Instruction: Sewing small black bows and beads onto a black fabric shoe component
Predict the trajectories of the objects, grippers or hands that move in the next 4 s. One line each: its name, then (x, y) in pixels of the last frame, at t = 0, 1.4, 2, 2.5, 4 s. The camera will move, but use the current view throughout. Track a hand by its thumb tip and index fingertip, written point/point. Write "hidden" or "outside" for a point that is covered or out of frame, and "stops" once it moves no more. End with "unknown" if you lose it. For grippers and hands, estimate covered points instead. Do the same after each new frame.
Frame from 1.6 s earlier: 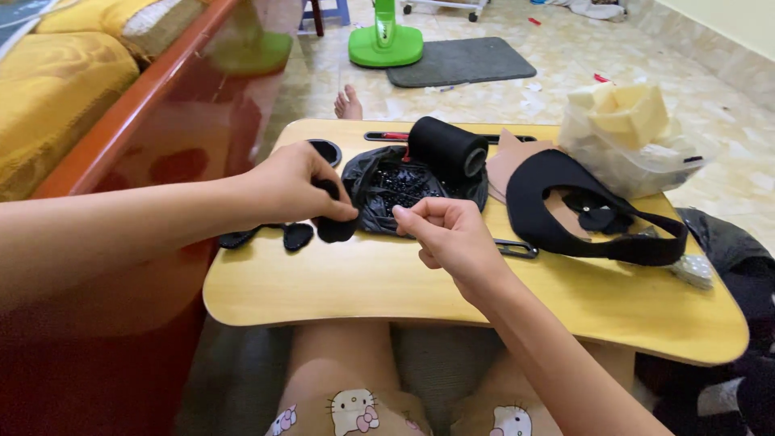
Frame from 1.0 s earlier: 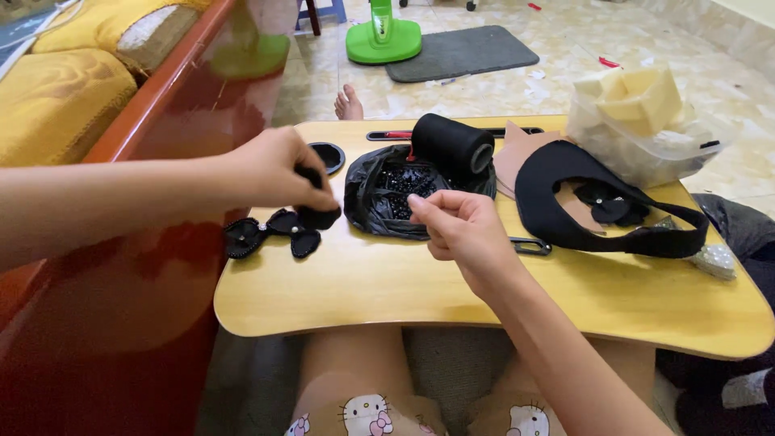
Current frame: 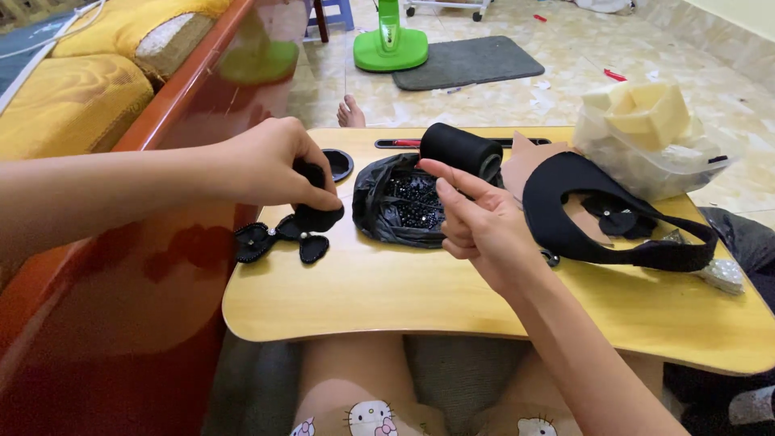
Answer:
small black fabric bow: (316, 206) (334, 218) (338, 226) (334, 231) (321, 195)
sewing needle with black thread: (437, 184) (449, 191) (447, 197) (452, 198) (417, 205)
left hand: (328, 205)/(330, 200) (347, 215)/(348, 212) (351, 224)/(351, 220) (354, 235)/(348, 234) (339, 199)/(333, 192)
right hand: (441, 184)/(425, 157) (447, 191)/(438, 166) (450, 196)/(443, 198) (455, 194)/(448, 207) (423, 207)/(414, 199)

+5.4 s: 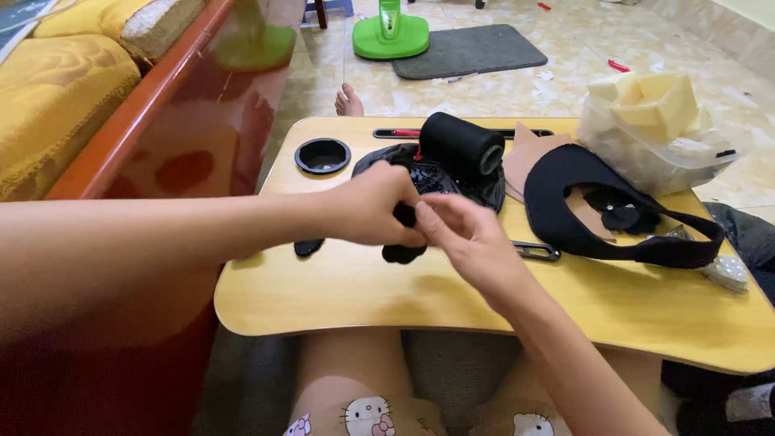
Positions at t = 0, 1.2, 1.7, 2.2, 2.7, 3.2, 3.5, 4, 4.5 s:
small black fabric bow: (403, 240) (350, 261) (360, 259) (341, 251) (324, 262) (349, 277) (349, 276) (350, 269) (350, 269)
sewing needle with black thread: (419, 207) (470, 206) (414, 218) (466, 211) (461, 215) (474, 203) (486, 202) (473, 199) (483, 193)
left hand: (417, 238)/(411, 234) (362, 261)/(363, 257) (415, 240)/(418, 236) (344, 199)/(326, 211) (323, 222)/(303, 236) (351, 230)/(346, 241) (352, 228)/(341, 234) (346, 220)/(326, 224) (352, 211)/(341, 217)
right hand: (412, 204)/(408, 197) (469, 209)/(469, 220) (419, 222)/(418, 229) (468, 213)/(470, 220) (462, 214)/(464, 224) (475, 202)/(470, 220) (489, 202)/(482, 217) (477, 197)/(472, 214) (486, 194)/(479, 207)

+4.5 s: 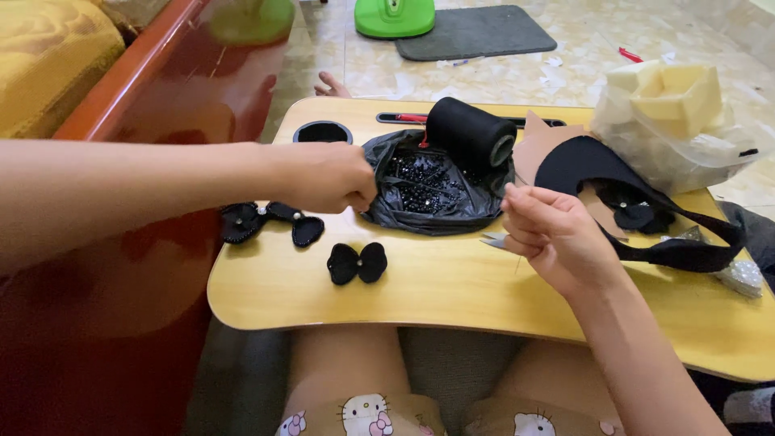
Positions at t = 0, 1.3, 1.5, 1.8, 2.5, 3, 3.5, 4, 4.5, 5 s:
small black fabric bow: (357, 263) (357, 263) (357, 263) (357, 263) (316, 247) (290, 258) (257, 314) (259, 317) (261, 326) (286, 283)
sewing needle with black thread: (507, 189) (592, 169) (582, 164) (575, 166) (508, 167) (495, 179) (494, 185) (489, 189) (489, 192) (527, 186)
left hand: (362, 203)/(350, 209) (359, 233)/(356, 232) (358, 232)/(354, 233) (356, 233)/(347, 233) (315, 210)/(296, 210) (304, 218)/(287, 216) (279, 257)/(244, 268) (281, 265)/(247, 275) (290, 275)/(260, 278) (344, 246)/(330, 237)
right hand: (510, 190)/(502, 204) (609, 164)/(575, 185) (601, 163)/(569, 183) (576, 163)/(554, 186) (507, 165)/(494, 191) (493, 176)/(482, 203) (492, 183)/(481, 211) (489, 187)/(478, 215) (486, 190)/(477, 219) (528, 184)/(516, 208)

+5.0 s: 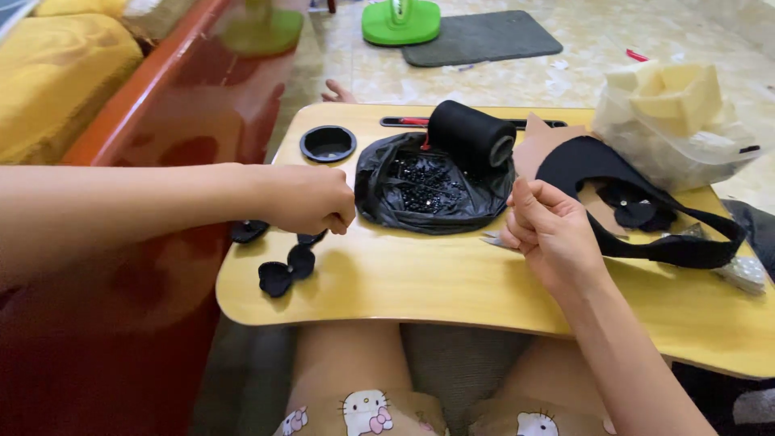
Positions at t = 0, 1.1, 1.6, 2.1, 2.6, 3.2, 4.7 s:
small black fabric bow: (287, 270) (304, 263) (296, 275) (326, 263) stops
sewing needle with black thread: (518, 178) (504, 169) (498, 169) (520, 180) (538, 180) (507, 196) (445, 173)
left hand: (344, 239)/(331, 231) (336, 230)/(324, 226) (324, 230)/(312, 226) (368, 255)/(352, 257) (342, 256)/(336, 253) (412, 200)/(402, 198) (416, 178)/(413, 178)
right hand: (518, 176)/(508, 199) (503, 166)/(495, 193) (495, 168)/(488, 195) (522, 187)/(524, 201) (543, 183)/(550, 199) (516, 204)/(508, 209) (451, 173)/(452, 170)

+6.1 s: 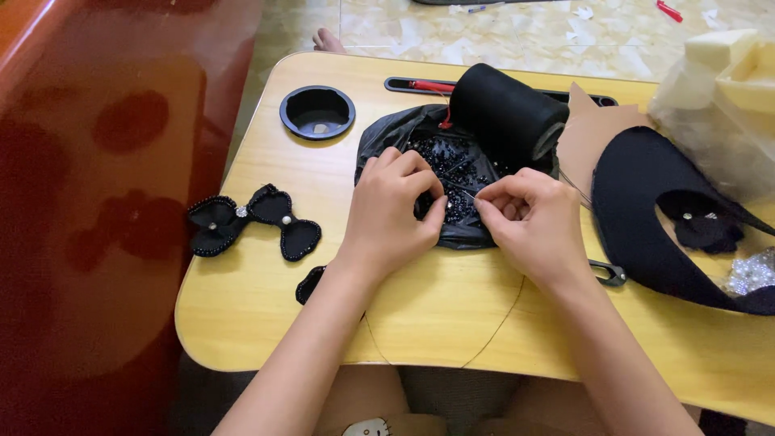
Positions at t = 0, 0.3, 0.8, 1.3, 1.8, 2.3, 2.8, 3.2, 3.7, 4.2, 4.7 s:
sewing needle with black thread: (470, 195) (469, 196) (468, 195) (486, 186) (472, 209) (471, 214) (469, 212) (481, 207) (621, 195) (650, 217) (594, 217)
black-handled thread snips: (605, 272) (605, 272) (605, 272) (605, 272) (605, 272) (605, 272) (605, 272) (605, 272) (595, 276) (605, 206) (577, 172)
left hand: (440, 198)/(438, 201) (439, 199)/(436, 200) (439, 200)/(437, 200) (457, 203)/(455, 186) (448, 202)/(447, 196) (446, 209)/(442, 206) (446, 208)/(442, 207) (453, 210)/(448, 208) (571, 268)/(560, 251) (590, 231)/(574, 224) (528, 178)/(531, 169)
right hand: (485, 210)/(480, 202) (484, 209)/(479, 201) (478, 207)/(471, 191) (501, 198)/(498, 188) (489, 222)/(484, 213) (491, 226)/(483, 216) (488, 227)/(482, 217) (491, 222)/(488, 200) (623, 215)/(628, 206) (657, 232)/(661, 221) (601, 231)/(610, 218)

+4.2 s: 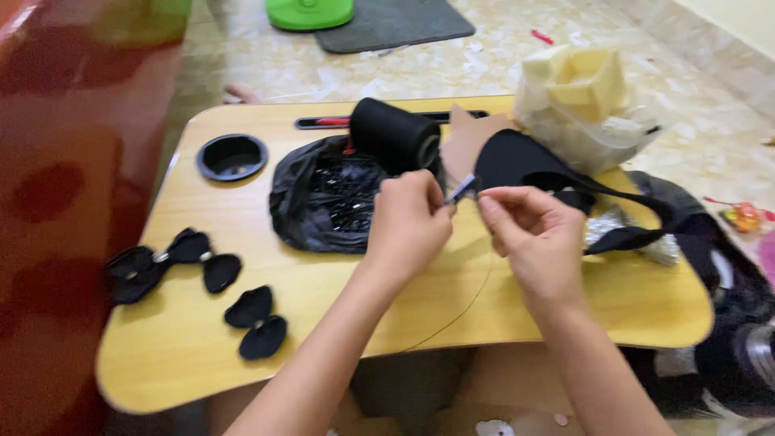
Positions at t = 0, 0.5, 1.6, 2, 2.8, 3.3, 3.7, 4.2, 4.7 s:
sewing needle with black thread: (478, 194) (443, 201) (385, 195) (369, 198) (363, 209) (366, 200) (344, 205) (348, 206) (353, 203)
black-handled thread snips: (458, 193) (441, 171) stops
left hand: (450, 215)/(437, 211) (391, 179)/(393, 172) (335, 200)/(333, 194) (351, 214)/(350, 214) (345, 220)/(347, 218) (350, 224)/(335, 215) (350, 227)/(332, 222) (349, 224)/(332, 220) (352, 227)/(328, 206)
right hand: (485, 204)/(487, 195) (449, 211)/(453, 199) (398, 205)/(393, 195) (380, 206)/(377, 195) (381, 218)/(372, 212) (375, 208)/(362, 193) (361, 213)/(351, 207) (364, 215)/(356, 210) (363, 208)/(349, 194)

